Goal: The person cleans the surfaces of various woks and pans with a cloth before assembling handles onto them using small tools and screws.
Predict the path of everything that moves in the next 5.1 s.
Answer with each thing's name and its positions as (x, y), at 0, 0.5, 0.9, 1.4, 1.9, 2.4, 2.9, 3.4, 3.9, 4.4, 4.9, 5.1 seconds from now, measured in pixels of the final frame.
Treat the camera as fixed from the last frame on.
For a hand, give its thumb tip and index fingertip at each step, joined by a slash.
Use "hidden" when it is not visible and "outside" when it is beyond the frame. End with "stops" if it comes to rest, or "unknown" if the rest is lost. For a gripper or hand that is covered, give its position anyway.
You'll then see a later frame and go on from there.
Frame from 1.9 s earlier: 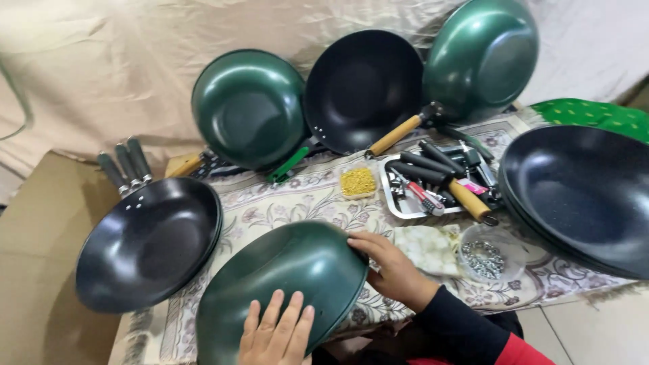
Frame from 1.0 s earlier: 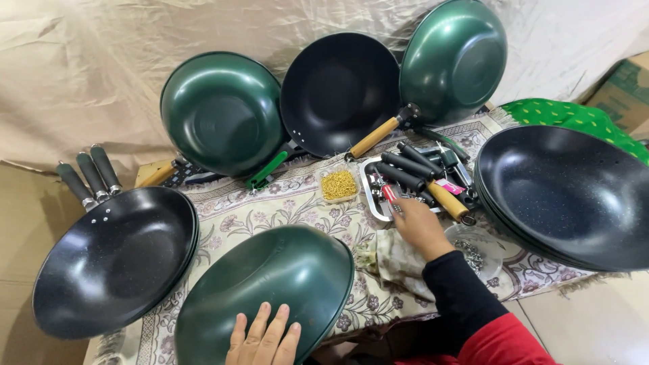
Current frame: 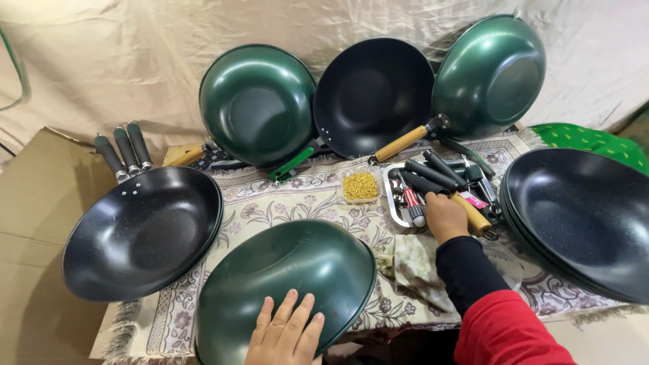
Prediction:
green wok without handle: (286, 290) (283, 294) (283, 295) (275, 297) (281, 295) (290, 293) stops
metal handle bracket: hidden hidden hidden (436, 189) (410, 228) (359, 305) (340, 322) (343, 335) (338, 333) (331, 332) (336, 339) (336, 340)
left hand: (319, 340)/(320, 319) (316, 335)/(320, 319) (319, 345)/(322, 319) (315, 325)/(316, 314) (319, 332)/(325, 314) (323, 327)/(323, 321) (328, 331)/(330, 324) (316, 336)/(322, 328) (309, 333)/(310, 333) (312, 336)/(313, 327) (318, 341)/(324, 324) (317, 343)/(326, 323)
right hand: (432, 205)/(433, 207) (436, 207)/(435, 206) (430, 212)/(429, 202) (444, 192)/(443, 190) (427, 245)/(424, 234) (383, 331)/(381, 322) (350, 361)/(357, 347) (355, 344)/(346, 338) (349, 343)/(340, 334) (342, 343)/(335, 335) (348, 351)/(335, 338) (352, 348)/(339, 338)

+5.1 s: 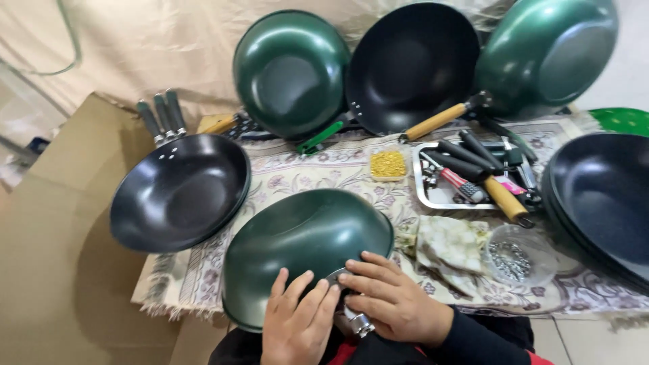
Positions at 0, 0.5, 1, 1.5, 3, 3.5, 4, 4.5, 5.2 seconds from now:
metal handle bracket: (347, 303) (342, 299) (341, 297) (344, 298) (351, 292) (349, 291) (350, 290) (352, 292) (351, 298)
round clear tub of screws and nuts: (518, 258) (518, 258) (512, 254) (466, 252) (474, 259) stops
left hand: (328, 304)/(338, 288) (321, 306)/(332, 290) (319, 304)/(330, 288) (324, 300)/(332, 287) (329, 289)/(336, 282) (328, 288)/(334, 281) (330, 285)/(334, 281) (330, 290)/(335, 282) (327, 294)/(336, 288)
right hand: (362, 312)/(350, 302) (456, 255)/(454, 250) (496, 278)/(492, 274) (450, 269)/(450, 257) (385, 281)/(383, 281) (301, 358)/(293, 344) (364, 345)/(353, 329) (374, 338)/(359, 318) (380, 283)/(348, 271)

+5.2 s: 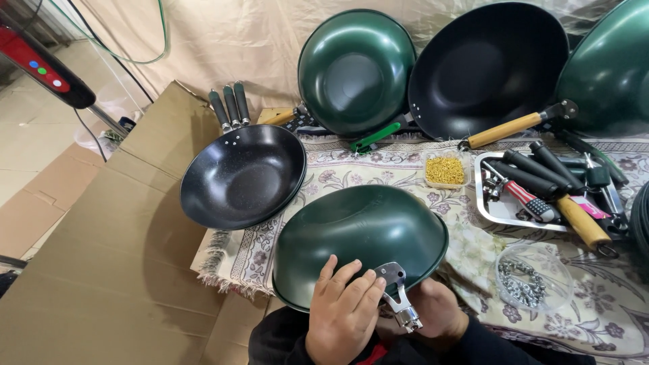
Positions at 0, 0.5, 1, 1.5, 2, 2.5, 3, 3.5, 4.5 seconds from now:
green wok without handle: (359, 246) (361, 245) (345, 229) (350, 236) (365, 243) (377, 248) (372, 246) (374, 245) (357, 249)
metal handle bracket: (398, 294) (397, 291) (353, 264) (357, 276) (373, 286) (377, 292) (376, 293) (386, 294) (389, 296)
left hand: (373, 287)/(383, 282) (379, 288)/(385, 274) (339, 259)/(343, 252) (343, 272)/(348, 259) (360, 276)/(365, 266) (360, 285)/(365, 271) (360, 282)/(364, 269) (367, 289)/(372, 272) (369, 280)/(367, 291)
right hand: (422, 287)/(390, 270) (389, 295)/(391, 266) (358, 254)/(347, 248) (370, 271)/(354, 264) (388, 287)/(368, 272) (459, 312)/(451, 300) (517, 284)/(516, 290) (507, 280)/(507, 285) (498, 261)/(497, 262)

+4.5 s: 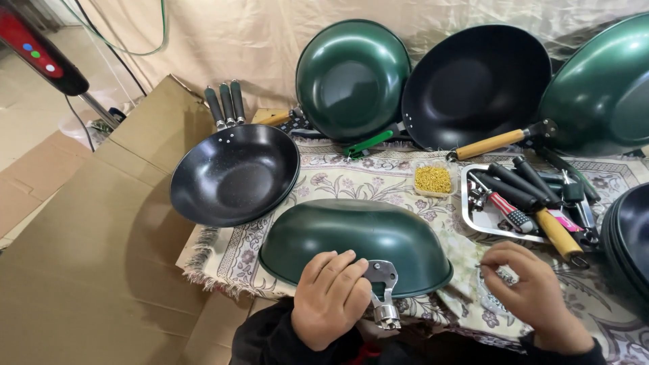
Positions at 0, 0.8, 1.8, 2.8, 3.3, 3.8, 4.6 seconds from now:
green wok without handle: (355, 246) (337, 249) (341, 250) stops
metal handle bracket: (383, 292) (384, 304) (388, 306) stops
right hand: (483, 267)/(482, 267) (383, 274)/(384, 270) (379, 281)/(374, 274) (385, 278)/(385, 272) (396, 275)/(381, 258) (380, 275)/(390, 268) (387, 266)/(374, 267)

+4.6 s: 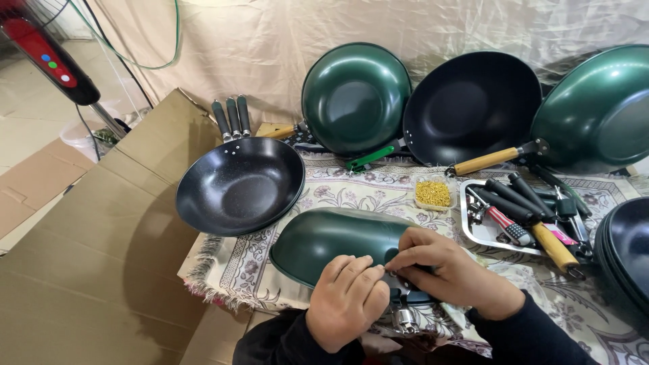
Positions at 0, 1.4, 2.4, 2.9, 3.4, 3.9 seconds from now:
metal handle bracket: (401, 301) (398, 297) (399, 304) (402, 309) (404, 318) (410, 331)
left hand: (387, 276)/(380, 288) (383, 275)/(375, 285) (384, 277)/(379, 286) (385, 278)/(380, 291) (384, 293)/(383, 292) (388, 304)/(389, 300)
right hand: (396, 267)/(384, 268) (440, 276)/(400, 273) (387, 276)/(392, 271) (391, 278)/(391, 274) (389, 285)/(392, 280) (396, 296)/(393, 292)

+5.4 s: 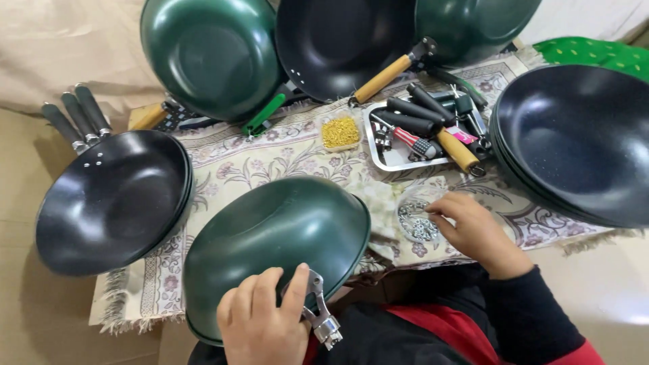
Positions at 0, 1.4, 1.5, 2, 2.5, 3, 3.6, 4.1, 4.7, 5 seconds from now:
metal handle bracket: (319, 307) (324, 301) (326, 301) (314, 294) (311, 297) (311, 297) (303, 299) (304, 308) (308, 309) (310, 309)
left hand: (284, 291)/(303, 269) (297, 292)/(314, 276) (303, 286)/(314, 277) (282, 301)/(299, 275) (275, 299)/(297, 275) (275, 299)/(294, 275) (288, 289)/(295, 276) (300, 303)/(308, 294) (304, 302)/(313, 301) (303, 304)/(315, 301)
right hand: (431, 216)/(430, 212) (399, 232)/(395, 233) (384, 253)/(380, 247) (314, 270)/(303, 250) (310, 261)/(300, 243) (309, 264)/(300, 248) (307, 267)/(302, 250) (305, 274)/(298, 260) (309, 279)/(301, 266) (314, 279)/(306, 267)

